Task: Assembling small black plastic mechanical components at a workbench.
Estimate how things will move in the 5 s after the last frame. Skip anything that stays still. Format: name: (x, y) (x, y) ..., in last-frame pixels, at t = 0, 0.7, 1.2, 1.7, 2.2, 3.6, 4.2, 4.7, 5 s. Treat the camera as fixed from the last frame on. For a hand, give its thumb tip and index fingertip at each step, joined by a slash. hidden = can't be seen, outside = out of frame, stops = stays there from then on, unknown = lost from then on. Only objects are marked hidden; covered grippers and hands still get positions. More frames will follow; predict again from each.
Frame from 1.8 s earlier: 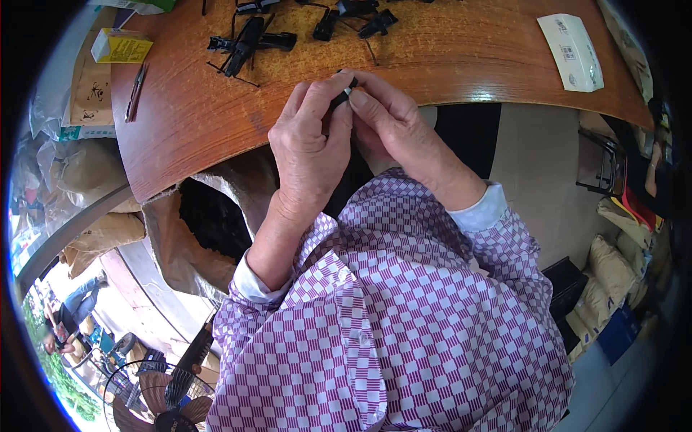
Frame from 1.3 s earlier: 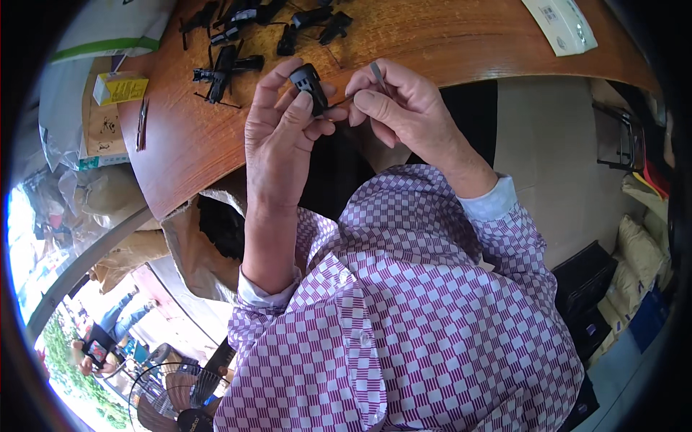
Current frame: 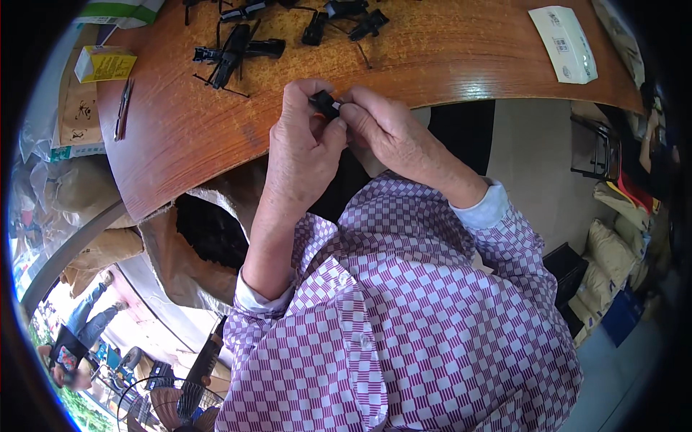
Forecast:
thin metal scraper blade: (337, 106) (345, 99) (367, 20) (363, 52) (358, 92) (399, 81) (369, 75) (328, 98) (322, 99)
small black plastic part: (323, 104) (333, 99) (318, 125) (318, 132) (306, 161) (318, 138) hidden hidden hidden
small black plastic part: (369, 24) (369, 24) (364, 29) (357, 83) (319, 102) (335, 86) (348, 113) (319, 97) (317, 99)
left hand: (339, 120)/(325, 91) (344, 114)/(334, 90) (299, 86)/(315, 95) (327, 76)/(351, 59) (331, 116)/(325, 79) (325, 76)/(330, 44) (355, 121)/(356, 78) (325, 110)/(321, 74) (321, 113)/(319, 80)
right hand: (342, 110)/(342, 119) (350, 105)/(349, 112) (371, 35)/(366, 10) (369, 89)/(356, 63) (359, 109)/(349, 78) (384, 101)/(369, 94) (354, 99)/(343, 97) (336, 100)/(318, 89) (327, 102)/(311, 88)

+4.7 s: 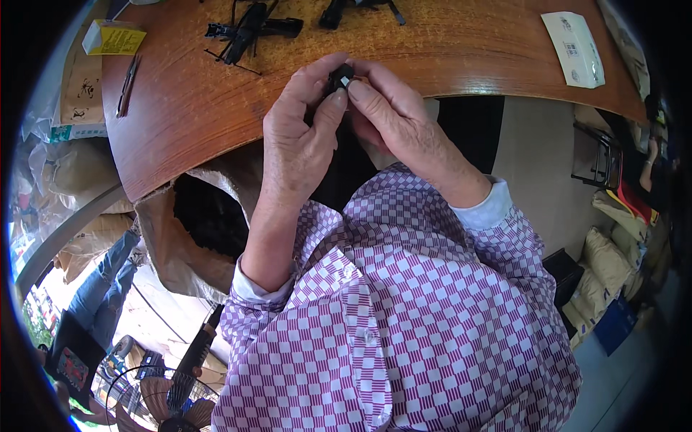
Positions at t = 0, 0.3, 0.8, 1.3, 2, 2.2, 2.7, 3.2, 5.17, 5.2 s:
thin metal scraper blade: (346, 82) (340, 82) (370, 8) outside (355, 23) (343, 29) (338, 59) (362, 50) hidden hidden
small black plastic part: outside outside (374, 1) outside (344, 55) (333, 49) (334, 54) (339, 44) (313, 117) (316, 119)
left hand: (342, 95)/(340, 59) (338, 97)/(338, 64) (185, 203)/(176, 184) (294, 90)/(277, 48) (360, 73)/(341, 30) (346, 67)/(330, 36) (339, 72)/(333, 45) (341, 66)/(330, 30) (299, 68)/(313, 80) (305, 69)/(317, 80)
right hand: (355, 84)/(335, 73) (346, 86)/(328, 71) (361, 35)/(362, 11) (370, 10)/outside (346, 36)/(343, 49) (353, 33)/(341, 57) (345, 59)/(327, 53) (364, 61)/(350, 42) (334, 28)/(332, 4) (334, 26)/(334, 4)

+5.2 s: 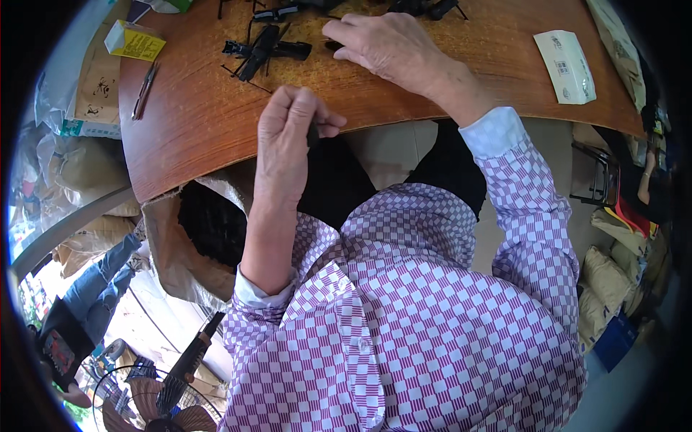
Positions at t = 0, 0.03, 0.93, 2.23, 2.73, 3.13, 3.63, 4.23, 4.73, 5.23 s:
thin metal scraper blade: hidden hidden (375, 71) (391, 66) (375, 77) (309, 94) (255, 118) (347, 44) (346, 76) (344, 115)
small black plastic part: (313, 134) (315, 135) (336, 115) (337, 139) (329, 132) hidden hidden hidden hidden hidden
small black plastic part: (334, 44) (334, 44) (357, 91) (365, 94) (358, 99) (301, 96) (247, 118) hidden hidden hidden
small black plastic part: (294, 50) (294, 50) (294, 50) (294, 50) (294, 50) (294, 50) (294, 50) (317, 50) (356, 138) (337, 109)
left hand: (302, 90)/(314, 101) (306, 91)/(318, 101) (380, 113)/(367, 66) (354, 85)/(371, 58) (361, 117)/(361, 79) (304, 113)/(296, 80) (256, 130)/(242, 100) (195, 187)/(187, 175) (327, 120)/(358, 109) (352, 125)/(340, 96)
right hand: (334, 53)/(333, 31) (334, 52)/(335, 31) (380, 80)/(365, 86) (379, 81)/(365, 77) (354, 100)/(354, 96) (314, 97)/(301, 90) (255, 119)/(243, 111) (337, 62)/(336, 39) (364, 138)/(346, 115) (353, 121)/(348, 118)

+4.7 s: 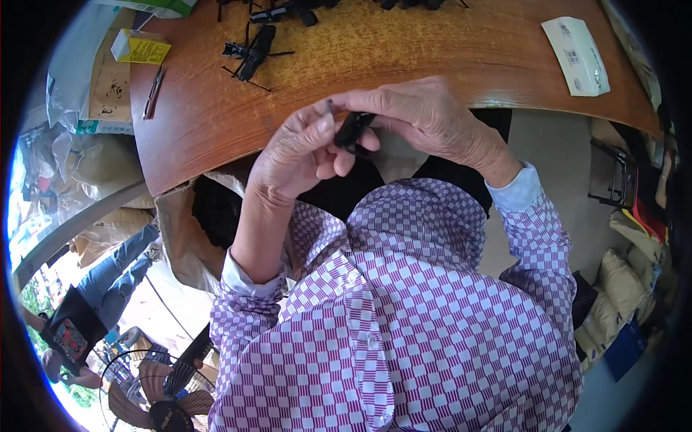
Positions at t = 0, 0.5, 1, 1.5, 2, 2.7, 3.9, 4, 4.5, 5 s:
thin metal scraper blade: (348, 67) (346, 106) (327, 104) (342, 73) (399, 61) (346, 79) (315, 64) (333, 76) (344, 80) (355, 85)
small black plastic part: (353, 129) (336, 100) (310, 103) (299, 76) (367, 96) (332, 86) (261, 145) (283, 133) (341, 130) (324, 112)
small black plastic part: (251, 64) (251, 64) (251, 64) (251, 64) (251, 64) (251, 64) (278, 55) (292, 62) (367, 81) (354, 78)
left hand: (325, 111)/(360, 99) (355, 116)/(342, 87) (335, 112)/(319, 94) (324, 80)/(309, 60) (350, 89)/(368, 59) (336, 99)/(333, 64) (243, 107)/(263, 107) (265, 89)/(292, 86) (347, 80)/(356, 68) (354, 98)/(348, 66)
right hand: (366, 128)/(344, 105) (354, 112)/(351, 108) (333, 110)/(333, 116) (347, 76)/(334, 70) (389, 75)/(372, 67) (352, 83)/(334, 85) (312, 76)/(319, 66) (330, 85)/(335, 75) (382, 123)/(384, 108) (366, 89)/(346, 73)

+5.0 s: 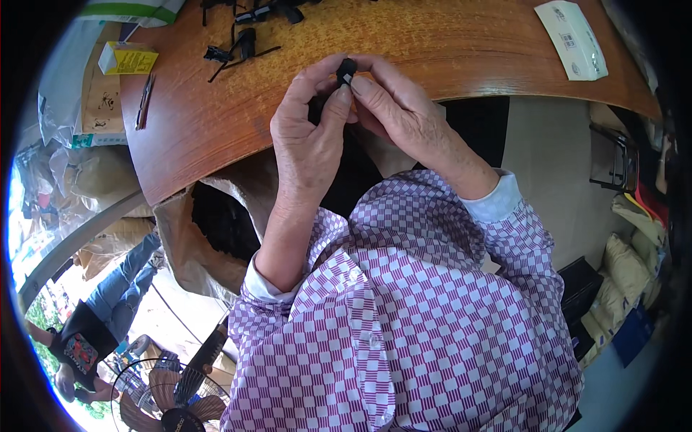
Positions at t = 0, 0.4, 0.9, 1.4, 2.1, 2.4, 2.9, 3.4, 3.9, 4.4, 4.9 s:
thin metal scraper blade: (347, 79) (329, 79) (384, 54) (396, 58) (311, 94) (255, 125) (282, 37) (337, 59) (345, 69) (352, 81) (325, 81)
small black plastic part: (317, 109) (310, 114) (301, 120) (329, 103) (289, 117) (245, 150) hidden hidden hidden hidden hidden
small black plastic part: (345, 72) (318, 85) (311, 69) (375, 87) (291, 94) (232, 129) hidden hidden hidden hidden hidden
small black plastic part: (247, 43) (247, 43) (247, 43) (247, 43) (247, 43) (247, 43) (260, 35) (291, 55) (353, 73) (351, 76) (314, 85)
left hand: (347, 92)/(339, 60) (325, 92)/(320, 60) (298, 71)/(298, 47) (367, 97)/(361, 59) (313, 107)/(302, 82) (261, 133)/(241, 118) (209, 208)/(198, 190) (272, 72)/(293, 55) (347, 81)/(342, 56) (355, 98)/(348, 61) (323, 95)/(316, 68)
right hand: (358, 82)/(338, 68) (333, 79)/(319, 77) (363, 73)/(352, 68) (382, 76)/(371, 81) (315, 99)/(315, 106) (258, 131)/(253, 128) (284, 52)/(288, 37) (330, 70)/(328, 57) (379, 109)/(375, 88) (362, 87)/(348, 65) (328, 87)/(321, 64)

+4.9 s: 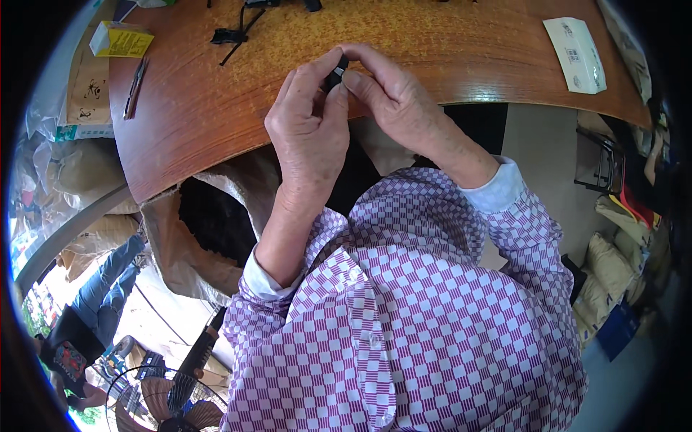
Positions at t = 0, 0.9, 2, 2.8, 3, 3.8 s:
thin metal scraper blade: (339, 72) (409, 57) hidden (347, 75) (387, 81) (350, 68)
small black plastic part: (335, 75) (394, 90) (236, 108) (302, 130) (329, 131) (337, 96)
small black plastic part: (228, 36) (228, 36) (228, 36) (303, 67) (338, 69) (344, 68)
left hand: (336, 86)/(332, 58) (379, 96)/(375, 57) (260, 91)/(259, 90) (310, 74)/(305, 51) (348, 72)/(332, 48) (355, 81)/(347, 55)
right hand: (344, 78)/(335, 54) (395, 78)/(382, 79) (281, 79)/(276, 69) (338, 86)/(337, 79) (378, 85)/(375, 76) (357, 80)/(353, 74)

